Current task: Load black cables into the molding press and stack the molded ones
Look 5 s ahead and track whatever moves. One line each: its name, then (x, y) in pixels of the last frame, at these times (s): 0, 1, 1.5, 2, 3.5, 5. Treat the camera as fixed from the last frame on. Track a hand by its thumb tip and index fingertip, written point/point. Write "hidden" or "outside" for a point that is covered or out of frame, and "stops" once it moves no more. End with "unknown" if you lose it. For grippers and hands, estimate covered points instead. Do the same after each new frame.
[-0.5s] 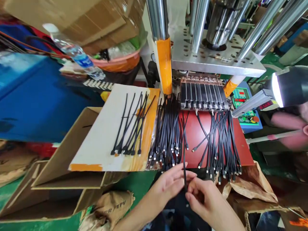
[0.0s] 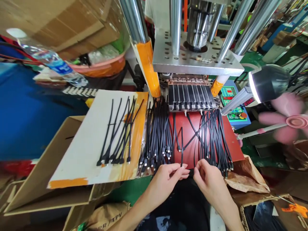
pair of flat black cables: (185, 170) (191, 159) (182, 146) (173, 97) (175, 98) (173, 93)
left hand: (189, 166)/(190, 174) (197, 146)/(197, 153) (186, 128)/(189, 131) (167, 88)/(169, 83) (175, 86)/(174, 83) (193, 171)/(184, 185)
right hand: (194, 170)/(194, 175) (190, 166)/(185, 169) (179, 164)/(184, 170) (173, 92)/(181, 99) (180, 83)/(177, 82) (185, 167)/(184, 167)

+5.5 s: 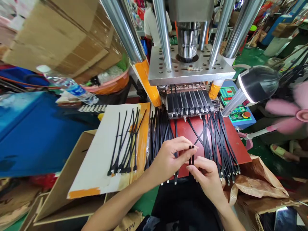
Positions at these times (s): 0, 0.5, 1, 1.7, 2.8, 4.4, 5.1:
pair of flat black cables: (192, 157) (189, 158) (179, 143) (181, 101) (180, 101) (183, 96) (183, 96)
left hand: (196, 149)/(196, 157) (198, 155)/(191, 163) (186, 115)/(182, 120) (181, 119)/(185, 111) (190, 122)/(186, 106) (165, 139)/(163, 145) unknown
right hand: (187, 165)/(191, 178) (189, 166)/(187, 172) (178, 171)/(186, 180) (178, 94)/(185, 100) (188, 110)/(186, 106) (213, 143)/(215, 150) (200, 162)/(201, 171)

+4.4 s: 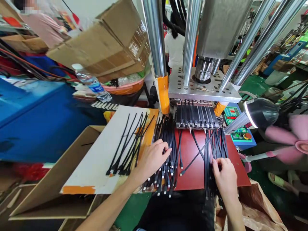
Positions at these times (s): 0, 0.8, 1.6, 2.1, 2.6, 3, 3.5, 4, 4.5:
pair of flat black cables: hidden (205, 179) (198, 175) (190, 147) (201, 115) stops
right hand: (214, 159)/(215, 166) (203, 175)/(203, 185) (197, 174)/(194, 185) (185, 173)/(195, 182) (199, 112)/(203, 118) (200, 111)/(204, 117) (201, 111)/(201, 110) (201, 111)/(202, 110) (206, 114)/(201, 109)

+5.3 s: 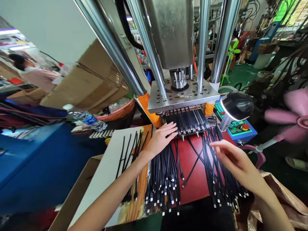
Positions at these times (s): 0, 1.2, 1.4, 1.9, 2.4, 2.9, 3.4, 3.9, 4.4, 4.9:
pair of flat black cables: hidden (199, 161) (200, 160) (200, 172) (201, 172) (183, 199) (198, 180) (198, 182) (191, 161) (198, 121)
left hand: (176, 134)/(178, 130) (179, 180)/(180, 192) (182, 182)/(180, 195) (188, 176)/(189, 188) unknown
right hand: (215, 152)/(207, 144) (187, 187)/(192, 188) (198, 186)/(199, 183) (194, 197)/(200, 214) (205, 183)/(205, 187) (190, 229)/outside (196, 176)/(201, 187) (196, 186)/(197, 195) (192, 192)/(201, 201) (196, 118)/(203, 122)

